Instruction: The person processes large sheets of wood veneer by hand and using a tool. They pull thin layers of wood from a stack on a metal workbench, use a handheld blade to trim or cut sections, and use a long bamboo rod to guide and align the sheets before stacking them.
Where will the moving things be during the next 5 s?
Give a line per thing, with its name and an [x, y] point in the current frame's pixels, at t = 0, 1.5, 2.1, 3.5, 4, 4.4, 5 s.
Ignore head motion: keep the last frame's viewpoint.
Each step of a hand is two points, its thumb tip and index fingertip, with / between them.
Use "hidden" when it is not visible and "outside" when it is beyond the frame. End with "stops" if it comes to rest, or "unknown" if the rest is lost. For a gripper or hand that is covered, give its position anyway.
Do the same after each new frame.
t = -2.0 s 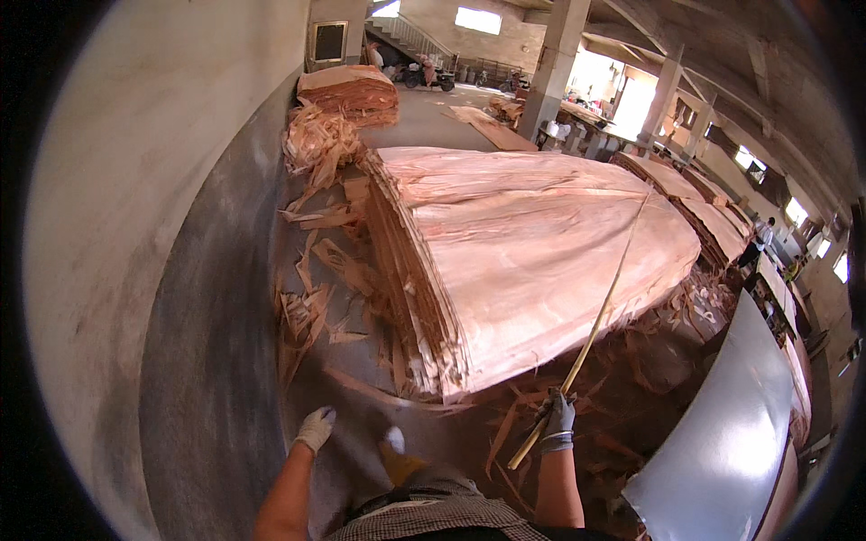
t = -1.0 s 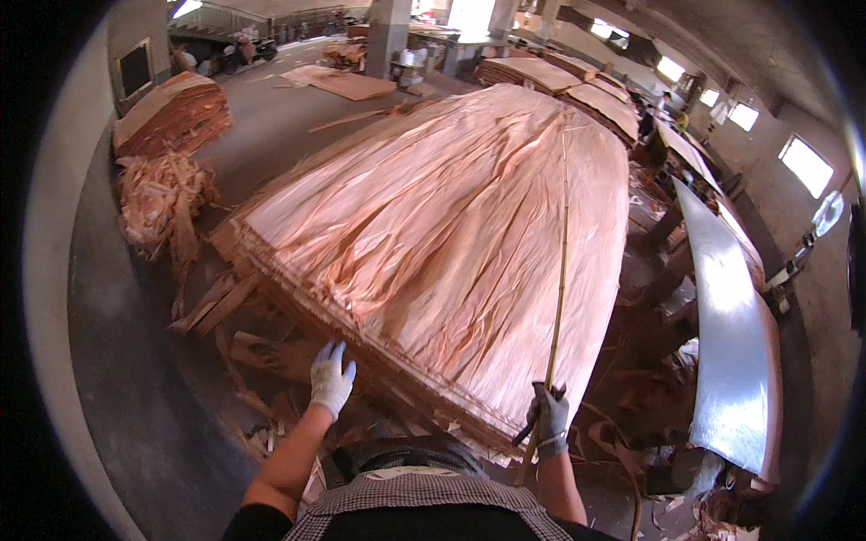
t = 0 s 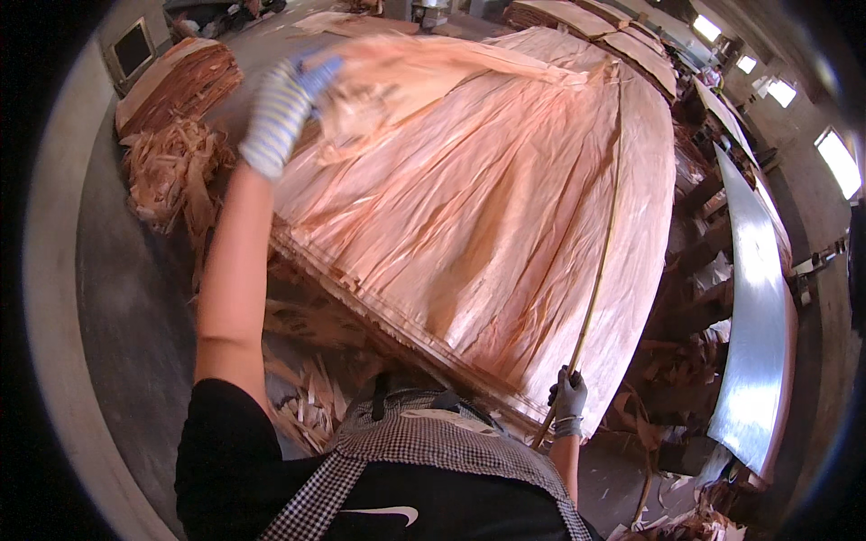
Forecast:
long bamboo rod: [610, 223] [596, 218] [606, 219] [597, 201] [572, 217] stops
small black knife: [555, 394] hidden hidden hidden [495, 402] [550, 430] hidden
striped glove with blue fingers: [284, 112] [289, 219] [369, 235] [298, 231] [327, 285] [376, 333] [527, 525]
long ragged veneer strip: [501, 210] [501, 210] [530, 203] [483, 147] [493, 158] stops
long folded veneer strip: [433, 65] [366, 109] [366, 109] [366, 109] [366, 109] [366, 109] hidden
left hand: [340, 68]/[330, 68] [326, 210]/[333, 195] [408, 216]/[413, 196] [317, 227]/[340, 213] [341, 300]/[362, 303] [403, 356]/[424, 353] outside
right hand: [562, 370]/[560, 373] [515, 381]/[515, 385] [534, 396]/[535, 397] [506, 390]/[508, 398] [500, 390]/[510, 385] [562, 416]/[567, 399] unknown

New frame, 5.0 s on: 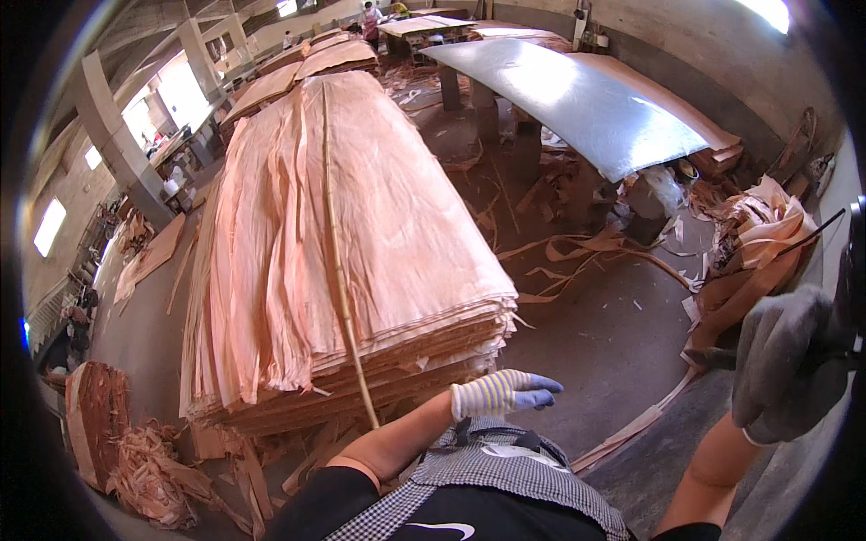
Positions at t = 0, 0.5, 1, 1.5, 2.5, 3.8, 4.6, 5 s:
small black knife: [737, 358] [621, 290] [701, 239] [689, 203] [682, 150] [671, 151] [646, 164] [632, 163]
striped glove with blue fingers: [503, 394] [565, 319] [607, 269] [659, 218] [664, 175] [640, 132] stops
left hand: [548, 399]/[561, 390] [604, 296]/[611, 296] [642, 249]/[646, 252] [687, 184]/[689, 185] [675, 140]/[674, 139] [664, 143]/[664, 145] [664, 161]/[661, 166] [663, 161]/[659, 167]
right hand: [831, 324]/[808, 272] [639, 299]/[625, 275] [700, 230]/[696, 223] [688, 204]/[685, 196] [678, 147]/[673, 150] [670, 149]/[667, 151] [648, 164]/[646, 166] [638, 165]/[633, 162]

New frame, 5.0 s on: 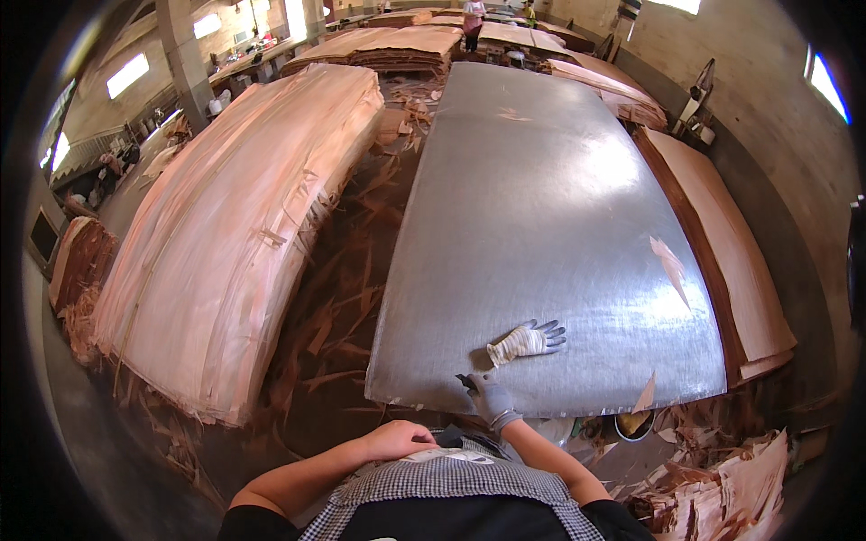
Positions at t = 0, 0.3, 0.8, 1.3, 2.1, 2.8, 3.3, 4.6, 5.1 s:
small black knife: [465, 381] [464, 410] hidden hidden [498, 369] [483, 346] [336, 394] [260, 206] [312, 124]
striped glove with blue fingers: [525, 342] [525, 342] [525, 342] [525, 342] [525, 342] [530, 342] [324, 390] [255, 202] [306, 120]
left hand: [434, 449]/[434, 445] [422, 451]/[423, 451] [424, 447]/[424, 449] [431, 452]/[429, 450] [429, 441]/[432, 445] [416, 436]/[423, 427] [322, 415]/[323, 401] [267, 216]/[270, 211] [314, 120]/[318, 116]
right hand: [470, 391]/[473, 379] [466, 424]/[467, 415] [459, 456]/[456, 441] [455, 455]/[461, 440] [490, 376]/[500, 373] [475, 355]/[489, 340] [337, 399]/[339, 394] [255, 212]/[255, 214] [305, 131]/[305, 132]

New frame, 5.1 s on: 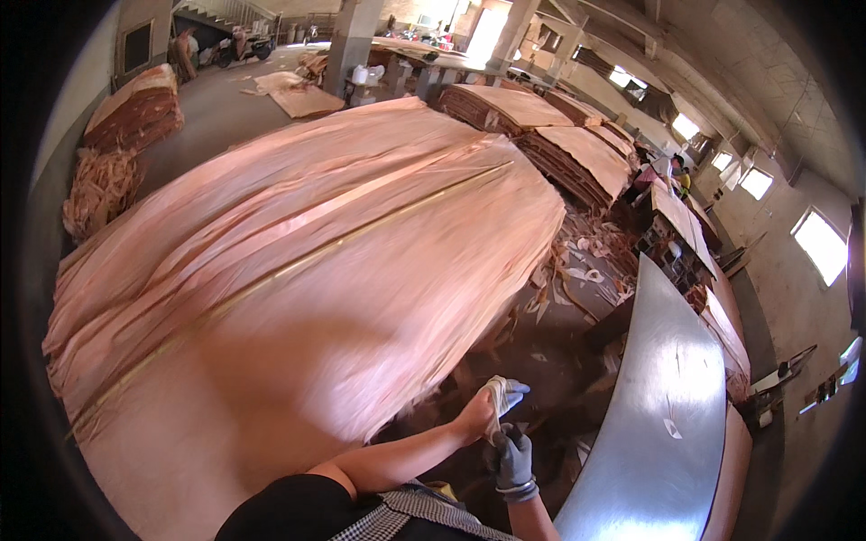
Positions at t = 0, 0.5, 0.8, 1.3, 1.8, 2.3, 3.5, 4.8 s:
small black knife: [511, 436] [567, 324] [567, 265] [546, 212] [516, 179] [521, 164] [503, 119] [506, 138]
striped glove with blue fingers: [502, 399] [572, 297] [579, 237] [547, 195] [479, 171] [430, 151] [491, 141] [502, 119]
long ragged veneer strip: [291, 219] [291, 219] [291, 219] [291, 219] [291, 219] [406, 171] [420, 125] [456, 111]
left hand: [514, 403]/[523, 392] [568, 309]/[574, 304] [572, 248]/[576, 243] [547, 211]/[543, 207] [462, 178]/[450, 170] [412, 159]/[409, 163] [494, 147]/[492, 146] [497, 120]/[498, 123]
right hand: [491, 437]/[490, 443] [558, 327]/[558, 328] [562, 268]/[562, 269] [542, 214]/[544, 218] [514, 180]/[514, 183] [516, 164]/[517, 167] [495, 116]/[495, 117] [503, 142]/[498, 139]

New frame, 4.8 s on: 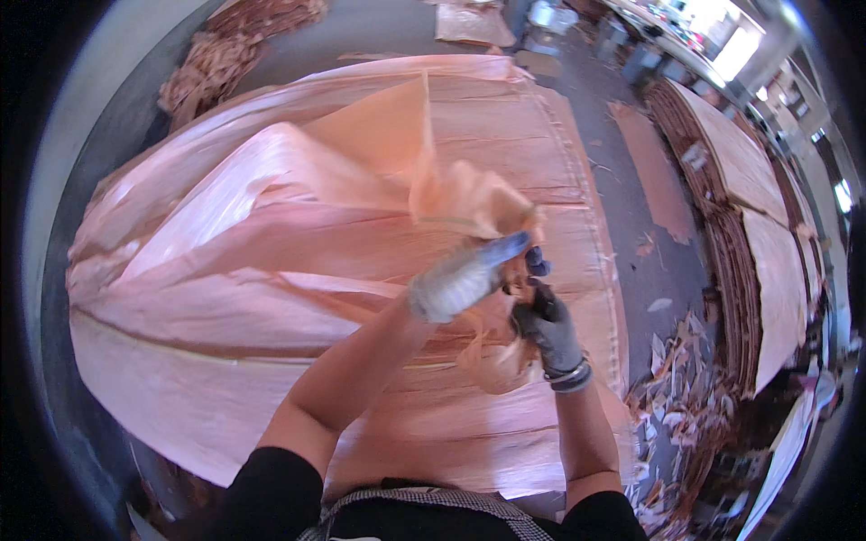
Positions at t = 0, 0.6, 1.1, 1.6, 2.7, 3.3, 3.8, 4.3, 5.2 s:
small black knife: [541, 299] [583, 369] [495, 434] [204, 497] hidden hidden hidden hidden hidden
striped glove with blue fingers: [467, 277] [281, 195] [223, 469] outside hidden hidden hidden [54, 375] [47, 313]
long ragged veneer strip: [338, 162] [219, 205] [159, 304] [189, 428] [102, 413] [84, 371] [79, 378] [75, 352] [62, 296]
left hand: [522, 234]/[542, 239] [277, 141]/[293, 134] [259, 494]/[285, 478] [218, 540]/[220, 527] unknown
right hand: [515, 311]/[513, 288] [586, 345]/[580, 325] [497, 418]/[486, 393] [204, 504]/[204, 500] [136, 349]/[150, 353] [80, 429]/[82, 426] [73, 401]/[75, 398] [61, 335]/[64, 332] [61, 272]/[62, 271]

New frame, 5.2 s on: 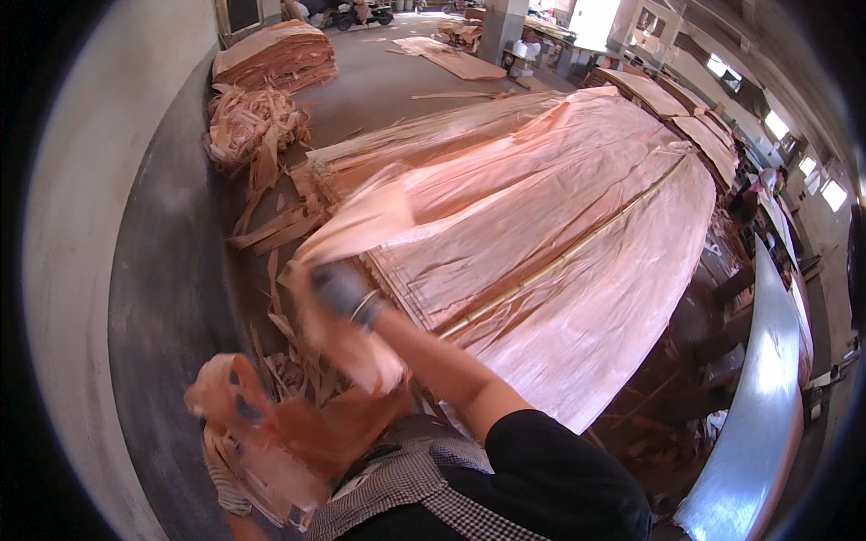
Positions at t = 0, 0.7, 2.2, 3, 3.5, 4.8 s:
striped glove with blue fingers: [225, 480] [203, 275] [190, 396] [260, 259] [180, 347] [238, 280]
long ragged veneer strip: [311, 372] [265, 264] [271, 350] [239, 216] stops
long folded veneer strip: [494, 162] [494, 162] [399, 168] [347, 175] [394, 253] [320, 200]
left hand: [229, 439]/[221, 420] [229, 251]/[231, 250] [204, 395]/[202, 386] [284, 252]/[292, 249] [193, 312]/[202, 314] [253, 257]/[260, 254]
right hand: [323, 284]/[328, 279] [314, 297]/[324, 295] [385, 181]/[384, 182] [330, 217]/[337, 216] [601, 283]/[606, 279] [283, 249]/[294, 243]

